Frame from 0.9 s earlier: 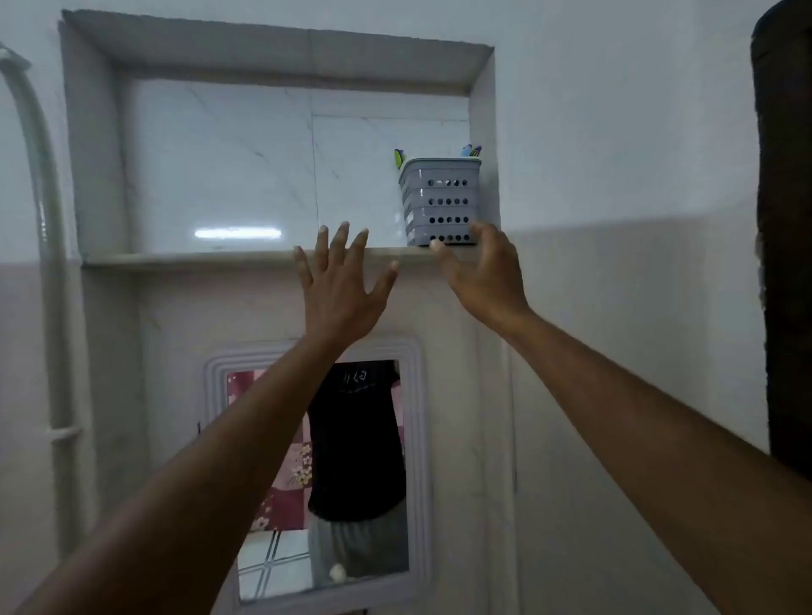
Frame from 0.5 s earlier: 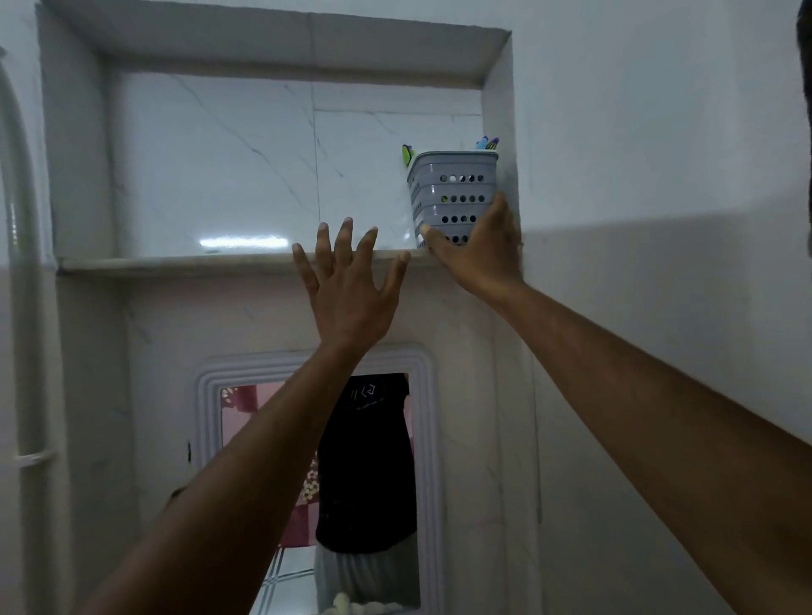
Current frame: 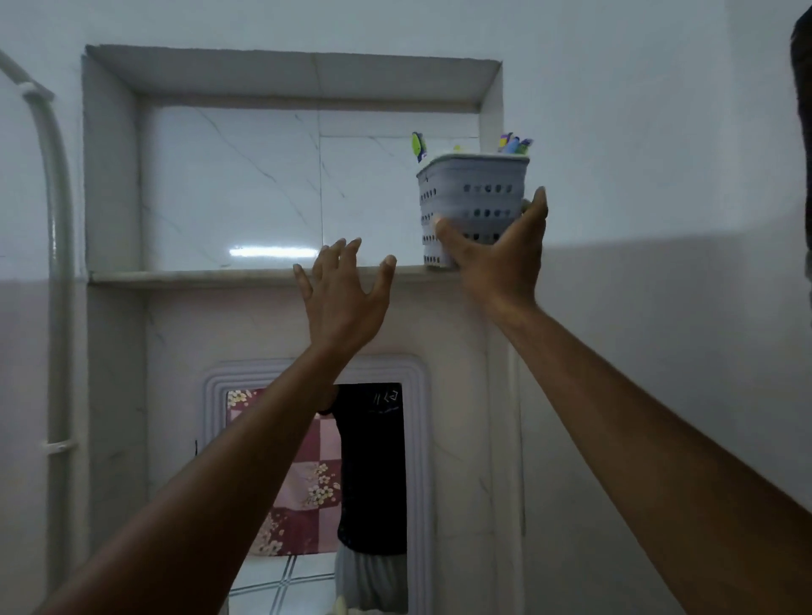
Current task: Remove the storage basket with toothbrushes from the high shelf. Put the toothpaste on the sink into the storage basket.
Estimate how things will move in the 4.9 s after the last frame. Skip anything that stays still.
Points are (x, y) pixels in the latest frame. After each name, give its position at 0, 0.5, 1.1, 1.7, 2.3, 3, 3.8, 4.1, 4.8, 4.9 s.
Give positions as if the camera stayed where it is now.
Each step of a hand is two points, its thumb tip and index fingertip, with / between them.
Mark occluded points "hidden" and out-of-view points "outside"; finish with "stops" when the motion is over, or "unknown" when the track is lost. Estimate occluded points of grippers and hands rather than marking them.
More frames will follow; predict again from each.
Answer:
gray perforated toothbrush basket: (472, 209) (498, 372) outside outside outside outside outside outside outside outside
left hand: (388, 257)/(355, 240) (391, 395)/(372, 373) outside outside outside outside outside outside outside outside
right hand: (436, 220)/(536, 190) (452, 373)/(536, 329) outside outside outside outside outside outside outside outside

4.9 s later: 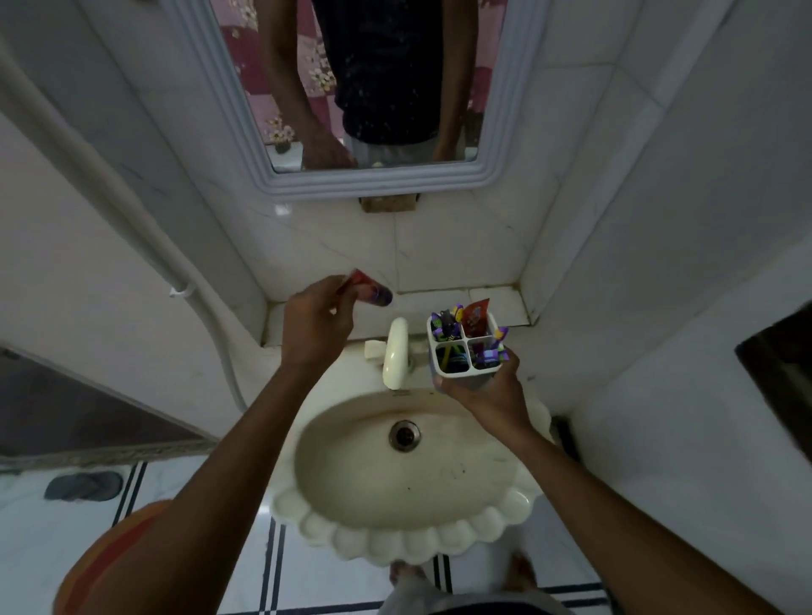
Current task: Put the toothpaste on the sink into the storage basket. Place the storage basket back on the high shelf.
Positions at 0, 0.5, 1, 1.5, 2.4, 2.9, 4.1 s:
gray perforated toothbrush basket: (467, 349) (470, 359) (474, 365) (471, 352) outside hidden hidden
red and purple toothpaste tube: (368, 289) (471, 360) (465, 374) (462, 365) outside hidden hidden
left hand: (353, 288)/(354, 280) (461, 325)/(457, 325) (450, 317)/(450, 311) (420, 340)/(413, 322) outside unknown
right hand: (435, 383)/(487, 348) (442, 396)/(490, 362) (456, 400)/(492, 369) (436, 380)/(498, 343) outside unknown

